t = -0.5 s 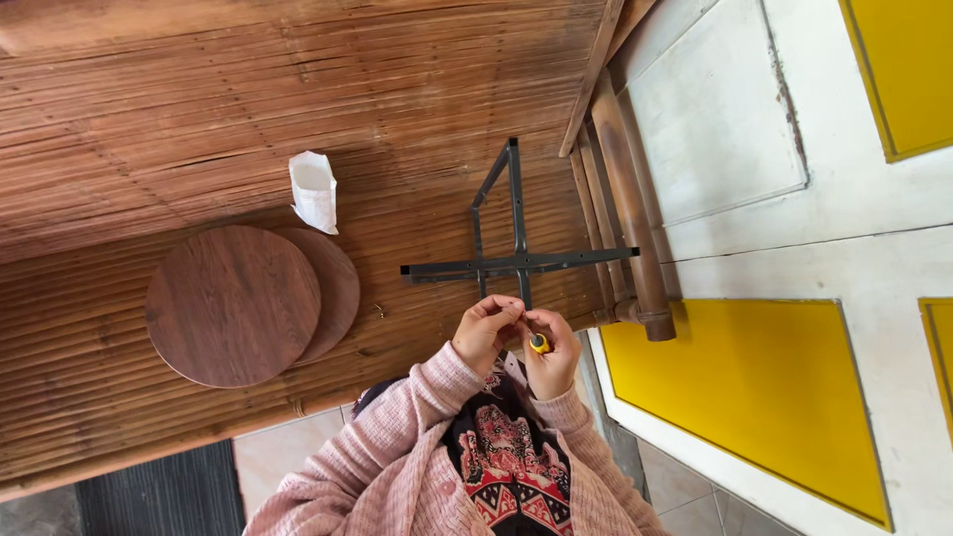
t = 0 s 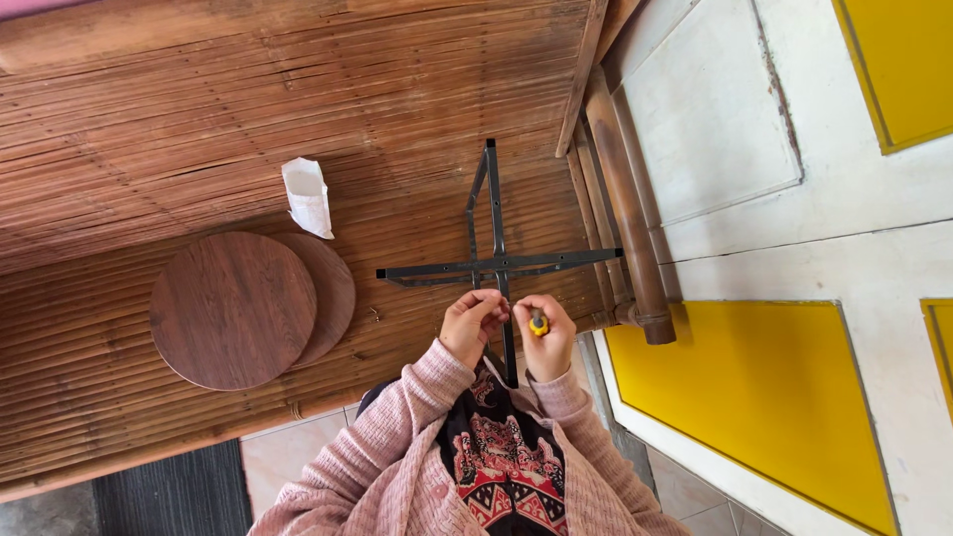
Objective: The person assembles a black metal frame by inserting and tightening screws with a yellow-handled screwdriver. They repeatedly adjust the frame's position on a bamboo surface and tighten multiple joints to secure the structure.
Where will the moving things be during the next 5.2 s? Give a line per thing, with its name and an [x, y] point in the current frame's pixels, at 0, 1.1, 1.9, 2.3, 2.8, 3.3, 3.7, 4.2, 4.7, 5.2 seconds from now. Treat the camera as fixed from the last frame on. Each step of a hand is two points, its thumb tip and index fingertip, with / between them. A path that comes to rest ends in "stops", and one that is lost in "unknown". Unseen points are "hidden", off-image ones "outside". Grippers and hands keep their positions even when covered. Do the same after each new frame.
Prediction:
yellow-handled screwdriver: [538, 322] [530, 259] [523, 260] [524, 260] [514, 265] [506, 268] [513, 268] [542, 273] stops
left hand: [491, 295]/[495, 295] [498, 292]/[498, 290] [498, 292]/[497, 291] [499, 292]/[499, 291] [499, 292]/[500, 289] [501, 293]/[502, 290] [499, 292]/[500, 289] [501, 293]/[501, 291] [487, 292]/[486, 293] [497, 272]/[499, 262]
right hand: [518, 304]/[524, 302] [514, 262]/[522, 257] [509, 263]/[520, 259] [510, 264]/[521, 260] [509, 267]/[517, 261] [509, 269]/[513, 258] [518, 271]/[518, 260] [519, 273]/[522, 281] [513, 272]/[523, 281] [512, 270]/[517, 278]

